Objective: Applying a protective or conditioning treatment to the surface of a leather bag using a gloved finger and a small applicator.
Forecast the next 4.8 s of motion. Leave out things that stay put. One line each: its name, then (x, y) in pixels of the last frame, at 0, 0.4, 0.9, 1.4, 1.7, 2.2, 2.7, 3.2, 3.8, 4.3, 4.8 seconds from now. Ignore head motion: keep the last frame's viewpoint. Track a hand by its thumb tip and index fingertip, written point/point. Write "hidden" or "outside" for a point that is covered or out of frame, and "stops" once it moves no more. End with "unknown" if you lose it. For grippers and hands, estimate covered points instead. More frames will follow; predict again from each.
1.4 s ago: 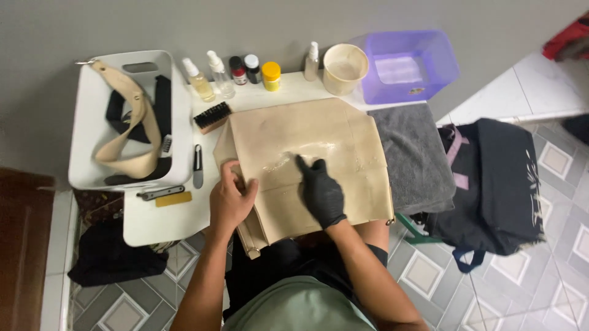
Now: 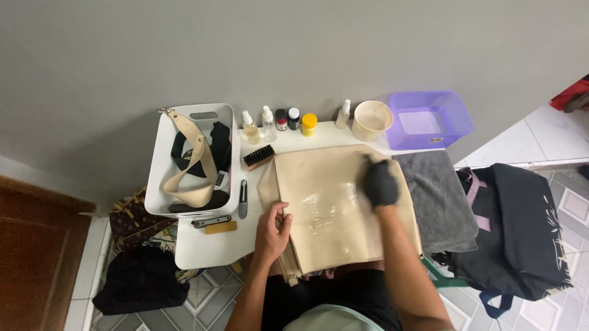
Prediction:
right hand: (368, 167)/(381, 156) (306, 178)/(294, 159) (364, 162)/(357, 145) (354, 166)/(346, 147) (342, 173)/(336, 151) (378, 169)/(378, 150) (299, 190)/(286, 174) (364, 182)/(363, 162) (396, 177)/(395, 163) (341, 201)/(334, 180) (304, 211)/(308, 187)

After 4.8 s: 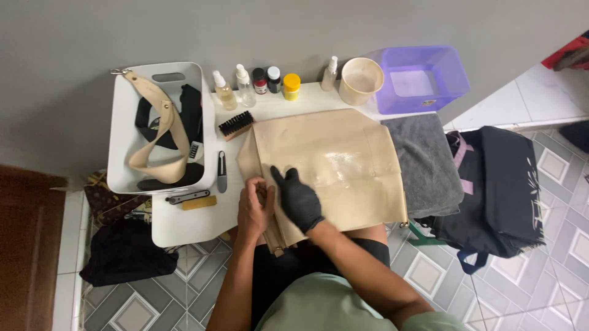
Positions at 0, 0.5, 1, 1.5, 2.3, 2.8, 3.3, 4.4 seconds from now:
right hand: (286, 183)/(290, 158) (376, 164)/(379, 160) (359, 169)/(356, 156) (296, 192)/(287, 167) (308, 201)/(302, 175) (320, 209)/(313, 188) (385, 198)/(390, 180) (324, 205)/(317, 180)

